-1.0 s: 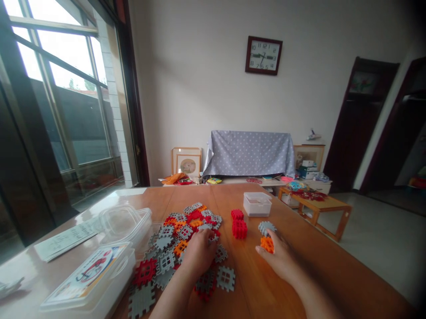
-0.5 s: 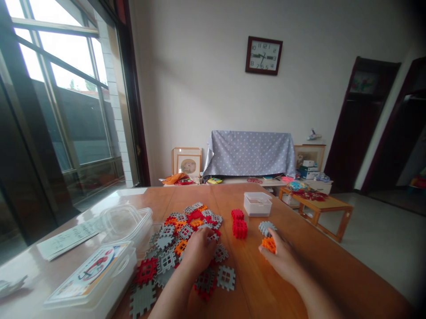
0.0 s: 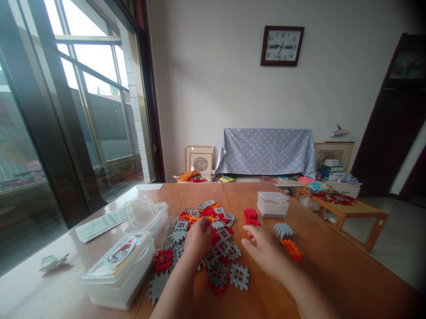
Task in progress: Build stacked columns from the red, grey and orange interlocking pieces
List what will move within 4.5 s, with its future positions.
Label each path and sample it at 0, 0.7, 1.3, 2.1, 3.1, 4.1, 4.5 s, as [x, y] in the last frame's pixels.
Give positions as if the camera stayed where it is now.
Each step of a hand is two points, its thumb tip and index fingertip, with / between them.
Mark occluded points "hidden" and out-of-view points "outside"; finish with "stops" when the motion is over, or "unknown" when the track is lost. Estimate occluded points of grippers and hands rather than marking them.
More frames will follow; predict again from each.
grey interlocking square piece: [232, 251] [232, 248] [255, 238] [244, 251] [248, 252] hidden hidden
grey interlocking square piece: [222, 247] hidden hidden [228, 238] [246, 230] [244, 250] [245, 250]
left hand: [208, 228]/[212, 227] [221, 251]/[223, 239] [226, 251]/[228, 239] [227, 248]/[231, 236] [242, 243]/[240, 225] [242, 261]/[239, 250] [231, 244]/[233, 237]
right hand: [246, 239]/[242, 228] [235, 255]/[228, 244] [255, 236]/[253, 234] [249, 260]/[247, 255] [252, 225]/[249, 220] [251, 257]/[242, 249] [244, 268]/[244, 260]

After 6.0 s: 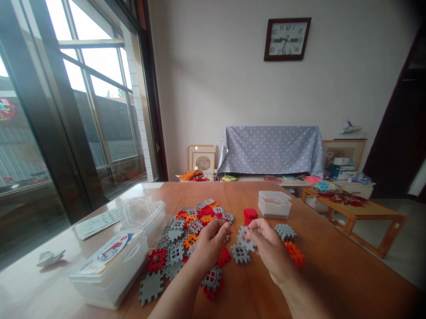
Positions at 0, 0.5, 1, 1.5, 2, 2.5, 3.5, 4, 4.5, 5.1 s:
grey interlocking square piece: [246, 238] [239, 225] [237, 233] [235, 227] [232, 230] [229, 234] [230, 235] [231, 236] [237, 240] [236, 258]
left hand: [231, 224]/[231, 234] [238, 233]/[233, 236] [232, 230]/[231, 233] [232, 231]/[230, 229] [229, 231]/[227, 227] [226, 226]/[225, 233] [227, 226]/[225, 234] [228, 227]/[226, 235] [230, 230]/[228, 234] [218, 246]/[220, 245]
right hand: [248, 230]/[250, 230] [245, 229]/[250, 232] [244, 229]/[243, 225] [241, 231]/[240, 219] [235, 238]/[235, 219] [234, 242]/[233, 223] [237, 242]/[234, 221] [237, 244]/[235, 218] [242, 245]/[238, 226] [244, 263]/[237, 247]

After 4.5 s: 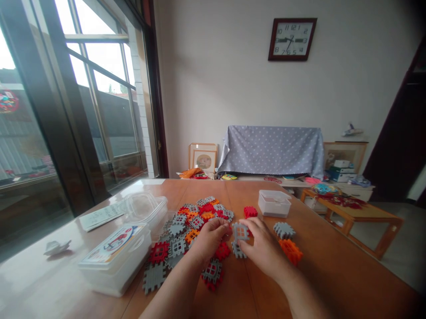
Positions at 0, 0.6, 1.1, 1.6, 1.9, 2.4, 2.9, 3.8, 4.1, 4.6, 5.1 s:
grey interlocking square piece: [240, 232] [238, 250] [238, 247] [233, 249] [233, 249] [233, 249] [233, 249] [233, 249] [233, 249] [233, 249] hidden
grey interlocking square piece: [212, 269] [212, 269] [212, 269] [212, 269] [212, 269] [213, 266] [226, 236] [233, 228] [237, 231] [243, 238] [240, 247]
left hand: [232, 225]/[230, 229] [220, 241]/[221, 240] [226, 256]/[223, 247] [226, 253]/[223, 246] [216, 235]/[218, 234] [213, 231]/[216, 231] [229, 225]/[227, 233] [232, 231]/[224, 229] [235, 234]/[227, 232] [221, 229]/[220, 229] [218, 265]/[222, 243]
right hand: [243, 240]/[239, 223] [244, 258]/[237, 243] [241, 258]/[237, 239] [241, 256]/[237, 235] [228, 253]/[228, 253] [218, 273]/[211, 270] [233, 234]/[229, 232] [235, 237]/[238, 214] [236, 239]/[237, 218] [243, 244]/[240, 228] [242, 258]/[235, 242]

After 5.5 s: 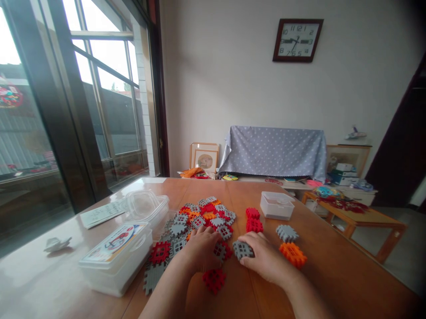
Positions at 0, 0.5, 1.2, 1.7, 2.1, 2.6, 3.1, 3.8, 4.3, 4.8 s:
grey interlocking square piece: [220, 251] [229, 231] [237, 225] [239, 225] [244, 234] [242, 248] [243, 248] [245, 247] [247, 247] [243, 249]
left hand: [218, 267]/[222, 245] [233, 244]/[229, 232] [234, 229]/[227, 229] [235, 229]/[228, 226] [232, 235]/[230, 232] [231, 261]/[235, 243] [233, 259]/[238, 241] [236, 260]/[239, 239] [242, 262]/[239, 246] [226, 244]/[230, 235]
right hand: [245, 261]/[237, 242] [238, 236]/[235, 240] [246, 229]/[246, 217] [243, 237]/[244, 214] [249, 243]/[245, 222] [253, 250]/[247, 232] [252, 249]/[246, 239] [256, 245]/[249, 235] [255, 244]/[249, 234] [257, 238]/[251, 233]

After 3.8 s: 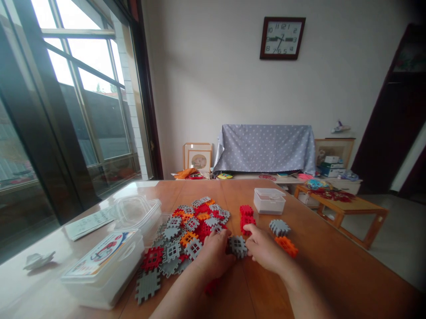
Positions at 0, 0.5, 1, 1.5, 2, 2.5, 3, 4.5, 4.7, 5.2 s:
grey interlocking square piece: [193, 249] [193, 249] [193, 249] [196, 247] [199, 244] [224, 238] [228, 229] stops
left hand: [231, 259]/[233, 238] [236, 260]/[233, 244] [220, 244]/[223, 235] [195, 258]/[196, 243] [198, 242]/[201, 238] [224, 223]/[223, 227] [224, 227]/[224, 231] [222, 222]/[222, 223] [222, 221]/[222, 225] [223, 222]/[221, 227]
right hand: [250, 242]/[242, 233] [248, 241]/[243, 232] [250, 236]/[244, 231] [244, 233]/[240, 230] [241, 231]/[239, 231] [232, 235]/[231, 243] [238, 228]/[236, 236] [240, 225]/[239, 235] [240, 226]/[238, 234] [239, 226]/[236, 232]

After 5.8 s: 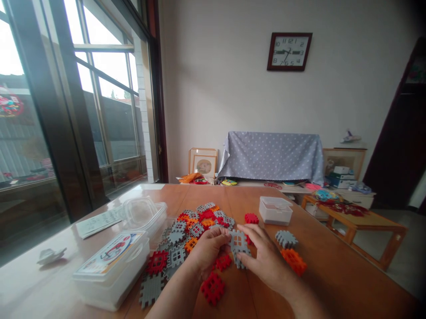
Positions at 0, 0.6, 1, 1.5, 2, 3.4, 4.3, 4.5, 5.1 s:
grey interlocking square piece: [238, 242] [243, 252] [243, 254] [243, 254] [243, 254] [243, 254] hidden hidden hidden
grey interlocking square piece: hidden hidden hidden hidden [208, 228] [242, 240] [243, 252] stops
left hand: [233, 235]/[230, 239] [224, 232]/[221, 229] [207, 226]/[209, 225] [219, 249]/[220, 245] [214, 240]/[216, 240] [238, 237]/[233, 229] [205, 228]/[208, 223] [217, 238]/[218, 238] [217, 232]/[217, 222]
right hand: [243, 253]/[238, 226] [249, 259]/[243, 241] [250, 245]/[246, 236] [250, 239]/[246, 233] [248, 239]/[245, 235] [246, 249]/[244, 231] [247, 243]/[245, 232] [248, 237]/[246, 231] [249, 235]/[247, 231]

